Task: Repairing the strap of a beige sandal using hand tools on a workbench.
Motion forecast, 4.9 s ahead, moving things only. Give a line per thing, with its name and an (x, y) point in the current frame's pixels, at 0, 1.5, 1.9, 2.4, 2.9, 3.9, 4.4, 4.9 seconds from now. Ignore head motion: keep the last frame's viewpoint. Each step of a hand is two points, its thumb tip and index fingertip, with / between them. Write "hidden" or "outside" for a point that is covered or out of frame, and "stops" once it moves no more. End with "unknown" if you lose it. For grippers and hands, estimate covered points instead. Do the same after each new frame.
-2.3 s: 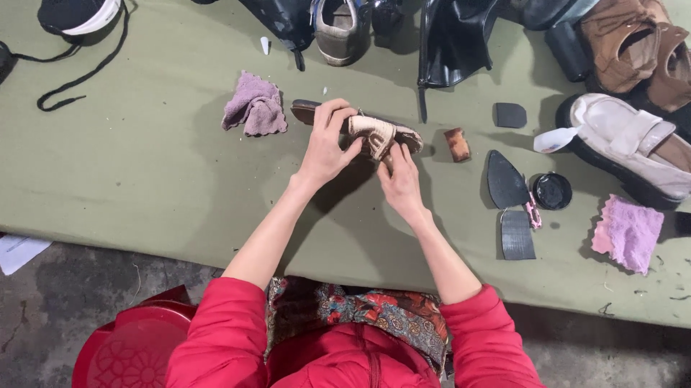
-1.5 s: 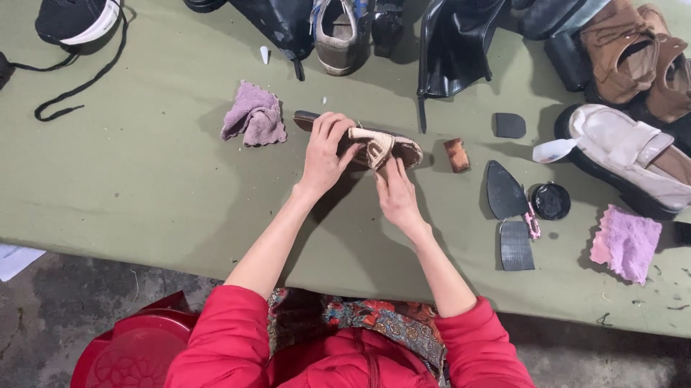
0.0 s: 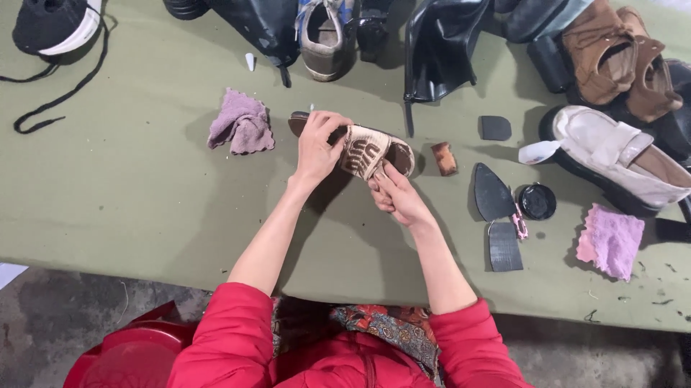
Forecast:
beige slide sandal with brown sole: (354, 143) (354, 142) (354, 141) (349, 139) (345, 150) (344, 153) (341, 147) (338, 147)
left hand: (345, 135)/(349, 126) (347, 135)/(338, 102) (349, 134)/(343, 113) (345, 136)/(344, 107) (322, 125)/(322, 126) (354, 133)/(341, 144) (346, 120)/(342, 133) (347, 120)/(338, 138)
right hand: (378, 175)/(373, 156) (384, 179)/(386, 153) (381, 179)/(379, 157) (383, 176)/(378, 160) (383, 177)/(374, 163) (377, 178)/(372, 162) (371, 182)/(369, 164) (374, 179)/(366, 169)

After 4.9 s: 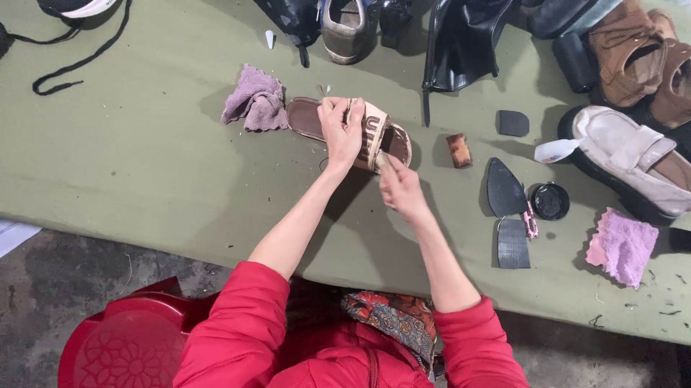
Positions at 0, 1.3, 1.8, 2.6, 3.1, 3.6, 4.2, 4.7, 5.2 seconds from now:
beige slide sandal with brown sole: (351, 129) (337, 107) (344, 103) (344, 117) (345, 127) (346, 129) (356, 119) (361, 121) (355, 127)
wooden-handled awl: (383, 163) (353, 146) (359, 136) (386, 153) (387, 160) (386, 165) (401, 163) (403, 162) (386, 164)
left hand: (361, 102)/(352, 120) (307, 82)/(324, 80) (307, 83)/(324, 77) (328, 103)/(341, 103) (342, 123)/(347, 118) (347, 117)/(348, 120) (364, 124)/(363, 120) (371, 126)/(365, 123) (357, 123)/(357, 125)
right hand: (385, 165)/(377, 154) (347, 155)/(351, 136) (348, 143)/(358, 126) (387, 161)/(383, 150) (385, 160)/(379, 159) (380, 165)/(386, 145) (394, 160)/(396, 145) (398, 160)/(395, 152) (385, 166)/(382, 150)

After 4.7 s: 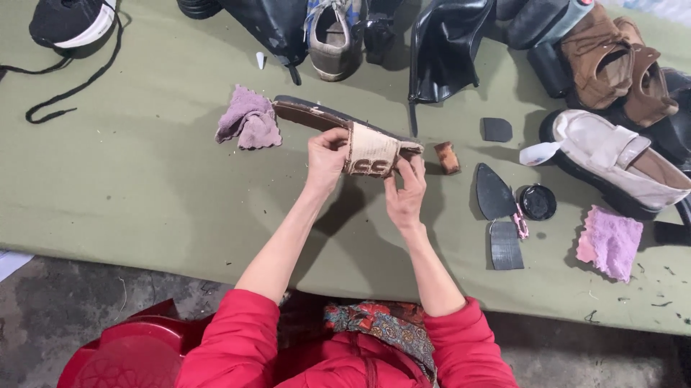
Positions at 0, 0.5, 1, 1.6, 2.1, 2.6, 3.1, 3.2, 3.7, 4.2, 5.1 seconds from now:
beige slide sandal with brown sole: (354, 136) (349, 141) (344, 148) stops
wooden-handled awl: (397, 172) (381, 176) hidden hidden (378, 176) (395, 175) (389, 177) (391, 180) (390, 179) (387, 189) (385, 189)
left hand: (365, 140)/(359, 137) (350, 137)/(350, 140) (345, 144)/(345, 145) stops
right hand: (392, 171)/(389, 164) (379, 178)/(376, 162) (372, 180)/(366, 167) (373, 177)/(367, 170) (372, 176)/(369, 167) (394, 181)/(400, 172) (405, 173)/(398, 183) (392, 187)/(396, 179) (406, 178)/(401, 194) (383, 194)/(394, 185) (383, 191)/(389, 182)

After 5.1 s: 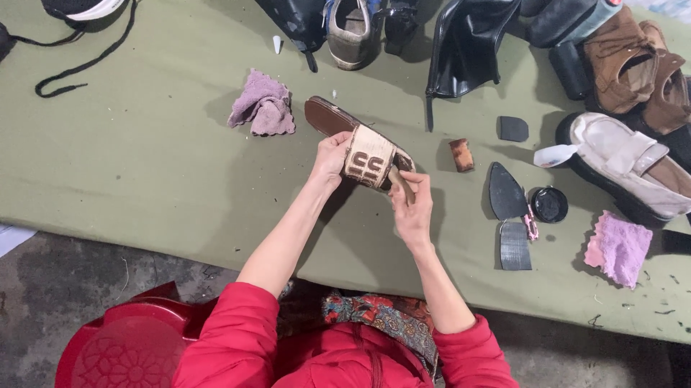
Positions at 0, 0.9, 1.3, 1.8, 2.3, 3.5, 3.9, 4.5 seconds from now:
wooden-handled awl: (399, 182) (399, 182) (411, 169) (398, 185) (395, 178) (401, 172) (401, 173) (397, 177)
left hand: (362, 133)/(361, 139) (362, 135)/(362, 139) (363, 139)/(362, 142) (366, 140)/(365, 142) (360, 129)/(363, 132) (349, 125)/(352, 132) (349, 126)/(353, 135) (353, 132)/(353, 139)
right hand: (397, 185)/(403, 176) (392, 189)/(393, 180) (407, 172)/(412, 165) (397, 192)/(404, 179) (391, 186)/(398, 162) (397, 176)/(391, 172) (397, 177)/(391, 170) (395, 181)/(393, 165)

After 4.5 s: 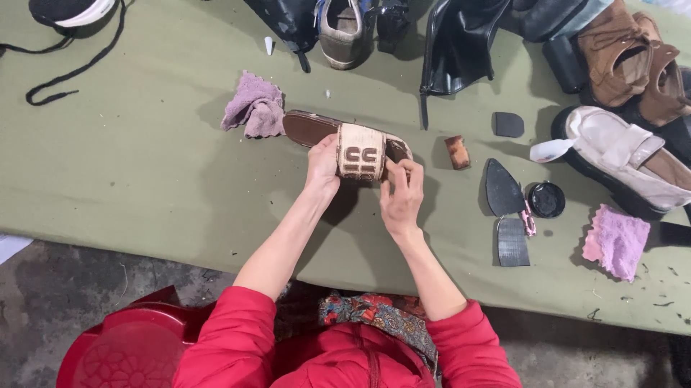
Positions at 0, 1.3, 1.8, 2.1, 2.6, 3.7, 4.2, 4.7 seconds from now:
beige slide sandal with brown sole: (351, 142) (340, 136) (336, 127) (349, 127) (354, 138) stops
wooden-handled awl: (393, 177) (357, 163) (385, 162) (390, 165) (381, 171) (380, 177) (387, 172) (386, 177)
left hand: (347, 132)/(348, 140) (308, 107)/(336, 114) (328, 125)/(334, 125) (361, 147)/(355, 156) (360, 141)/(348, 153) (336, 127)/(348, 128) (349, 127)/(350, 137) (352, 142)/(350, 141)
right hand: (391, 181)/(389, 165) (351, 172)/(358, 158) (386, 172)/(396, 161) (384, 172)/(386, 158) (378, 161)/(375, 175) (382, 171)/(367, 168) (387, 167)/(378, 165) (381, 182)/(371, 158)

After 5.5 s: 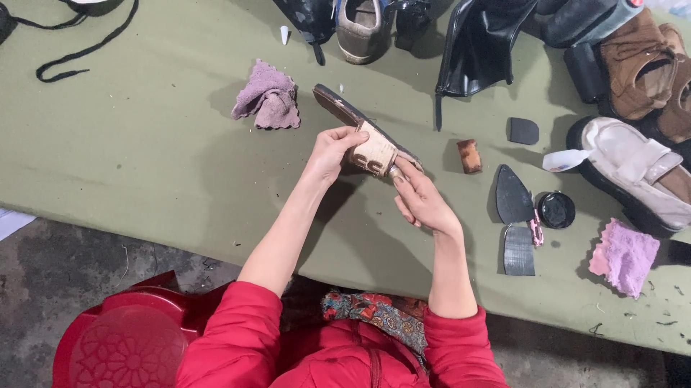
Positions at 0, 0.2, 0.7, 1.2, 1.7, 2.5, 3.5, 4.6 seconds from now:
wooden-handled awl: (397, 176) (399, 171) (404, 181) (402, 178) (406, 176) (405, 177) (406, 172) (413, 173)
left hand: (368, 136)/(364, 137) (372, 134)/(367, 137) (372, 135)/(367, 135) (371, 138)/(366, 137) (351, 125)/(363, 130) (370, 135)/(365, 135) (366, 130)/(365, 133) (364, 133)/(366, 133)
right hand: (398, 178)/(386, 154) (399, 171)/(388, 154) (402, 169)/(396, 155) (402, 169)/(396, 158) (406, 166)/(398, 157) (395, 180)/(390, 168) (398, 171)/(393, 164) (399, 175)/(409, 163)

